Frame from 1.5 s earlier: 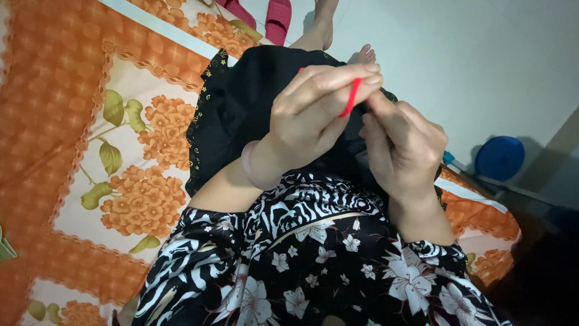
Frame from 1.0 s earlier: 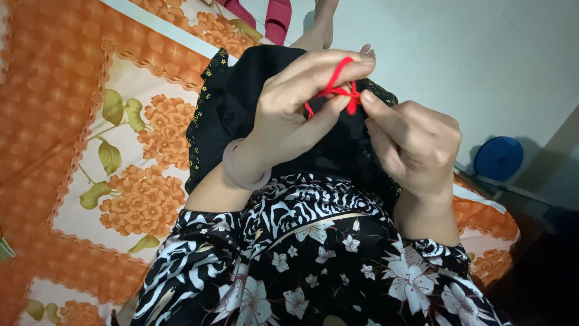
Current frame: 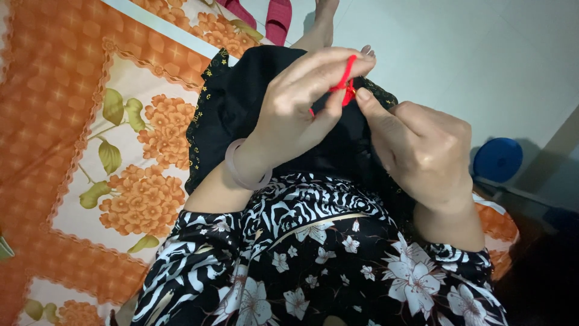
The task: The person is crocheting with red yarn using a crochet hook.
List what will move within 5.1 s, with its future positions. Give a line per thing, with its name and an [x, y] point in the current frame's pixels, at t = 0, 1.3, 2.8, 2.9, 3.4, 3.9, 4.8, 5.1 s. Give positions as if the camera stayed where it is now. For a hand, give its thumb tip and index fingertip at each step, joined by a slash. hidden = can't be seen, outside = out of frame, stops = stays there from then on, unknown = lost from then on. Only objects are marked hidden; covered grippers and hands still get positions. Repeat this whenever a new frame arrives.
red yarn crochet piece: [347, 91] [343, 101] [354, 97] [354, 97] [353, 93] [357, 94] [361, 94] [361, 97]
gold crochet hook: [354, 91] [353, 104] [371, 113] [372, 111] [369, 102] [372, 102] stops
left hand: [340, 80]/[370, 64] [339, 101]/[369, 69] [360, 106]/[376, 67] [366, 106]/[379, 67] [362, 97]/[366, 60] [364, 99]/[369, 58] [366, 97]/[370, 62] [365, 104]/[366, 78]
right hand: [383, 104]/[363, 93] [381, 120]/[367, 105] [378, 121]/[375, 105] [380, 121]/[377, 108] [377, 114]/[374, 97] [380, 111]/[378, 99] [381, 118]/[376, 97] [380, 119]/[379, 96]

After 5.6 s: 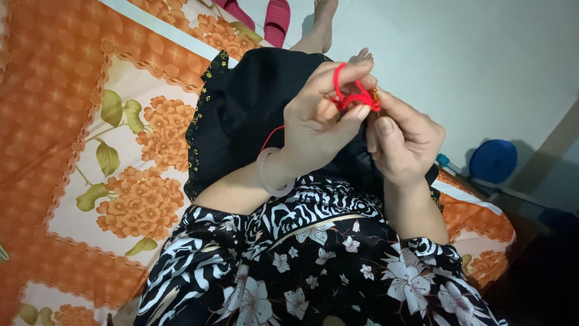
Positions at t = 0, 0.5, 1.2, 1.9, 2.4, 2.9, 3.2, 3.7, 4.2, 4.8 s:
red yarn crochet piece: [362, 100] [361, 98] [352, 100] [352, 97] [350, 97] [349, 95] [350, 92] [366, 103] [348, 95] [350, 97]
gold crochet hook: [376, 101] [374, 102] [371, 112] [367, 110] [366, 109] [366, 110] [368, 108] [365, 110] stops
left hand: [366, 104]/[364, 69] [361, 103]/[364, 80] [359, 100]/[375, 66] [360, 106]/[362, 48] [358, 105]/[359, 46] [355, 98]/[361, 54] [355, 96]/[357, 50] [361, 100]/[388, 92] [352, 102]/[349, 46] [356, 104]/[358, 43]
right hand: [381, 120]/[380, 89] [379, 117]/[376, 88] [373, 112]/[374, 98] [373, 118]/[372, 97] [376, 116]/[370, 102] [373, 116]/[368, 96] [371, 120]/[373, 92] [374, 119]/[364, 106] [367, 122]/[366, 98] [375, 117]/[371, 100]

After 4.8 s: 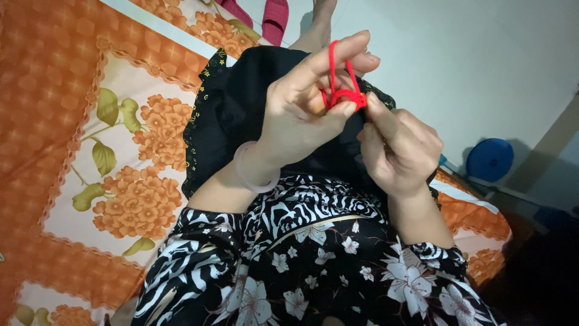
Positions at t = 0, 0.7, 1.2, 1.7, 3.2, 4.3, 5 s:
gold crochet hook: [365, 110] [366, 108] [369, 109] [363, 95] [368, 98] [365, 110] [361, 108]
left hand: [357, 103]/[360, 41] [358, 96]/[366, 38] [358, 99]/[364, 50] [357, 97]/[359, 47] [353, 92]/[361, 33] [353, 97]/[360, 41] [344, 94]/[389, 47]

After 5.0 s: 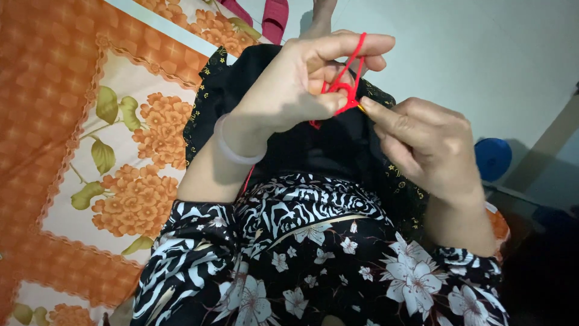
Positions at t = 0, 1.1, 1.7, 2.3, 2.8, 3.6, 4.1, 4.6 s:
red yarn crochet piece: [346, 97] [359, 92] [357, 95] [355, 96] [357, 100] [365, 91] [368, 94] [363, 96]
gold crochet hook: [361, 108] [379, 101] [373, 101] [368, 105] [372, 110] [382, 106] [382, 107] [376, 107]
left hand: [344, 94]/[390, 47] [373, 104]/[391, 29] [365, 98]/[390, 34] [354, 96]/[397, 44] [358, 107]/[404, 61] [374, 93]/[380, 28] [374, 101]/[359, 31] [370, 110]/[351, 41]
right hand: [383, 120]/[366, 103] [395, 113]/[382, 95] [399, 111]/[380, 99] [402, 113]/[377, 104] [401, 124]/[378, 110] [383, 118]/[387, 90] [382, 123]/[385, 89] [375, 125]/[382, 98]

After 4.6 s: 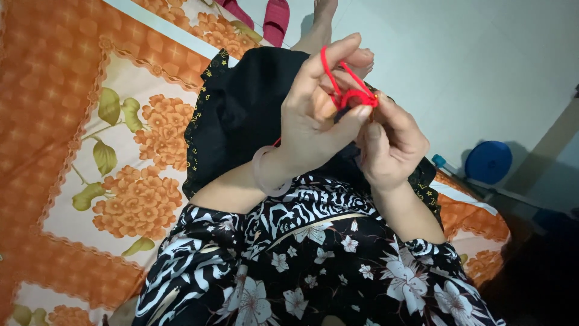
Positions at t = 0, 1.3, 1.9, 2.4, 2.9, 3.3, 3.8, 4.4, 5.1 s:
red yarn crochet piece: [362, 96] [365, 97] [360, 99] [356, 96] [356, 93] [348, 88] [357, 87] [362, 90] [372, 101]
left hand: [369, 109]/[350, 42] [368, 101]/[368, 49] [362, 103]/[358, 58] [359, 97]/[356, 52] [358, 94]/[362, 55] [350, 87]/[360, 26] [362, 91]/[370, 20] [368, 101]/[370, 45] [376, 105]/[364, 40]
right hand: [374, 125]/[381, 99] [379, 124]/[380, 95] [377, 117]/[380, 97] [378, 111]/[376, 101] [386, 107]/[377, 98] [385, 108]/[368, 97] [386, 112]/[379, 97] [379, 114]/[383, 91] [389, 125]/[386, 94]

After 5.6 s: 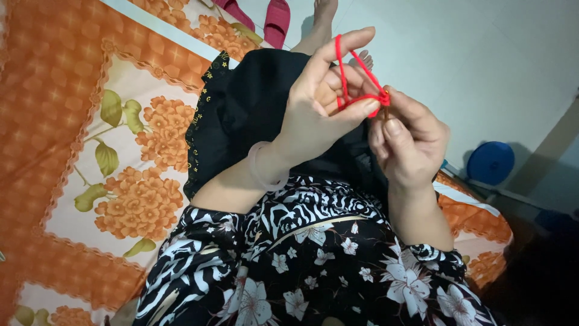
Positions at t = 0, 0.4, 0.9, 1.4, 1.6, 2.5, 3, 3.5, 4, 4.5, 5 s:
red yarn crochet piece: [374, 99] [373, 99] [369, 98] [366, 97] [368, 99] [366, 95] [373, 103] [357, 103] [366, 95] [366, 97] [363, 98]
gold crochet hook: [386, 109] [387, 108] [384, 108] [382, 97] [383, 99] [381, 106] [382, 107] [371, 106] [379, 107] stops
left hand: [377, 100]/[368, 34] [376, 101]/[370, 48] [374, 102]/[364, 49] [370, 102]/[356, 59] [372, 104]/[358, 63] [362, 112]/[356, 70] [360, 102]/[361, 76] [360, 72]/[354, 28] [370, 97]/[357, 25] [369, 102]/[358, 36] [365, 100]/[357, 44]
right hand: [389, 124]/[390, 89] [389, 119]/[391, 86] [384, 118]/[389, 92] [386, 112]/[387, 97] [387, 111]/[388, 96] [381, 119]/[387, 90] [382, 121]/[388, 91] [375, 117]/[374, 97] [380, 120]/[383, 93] stops

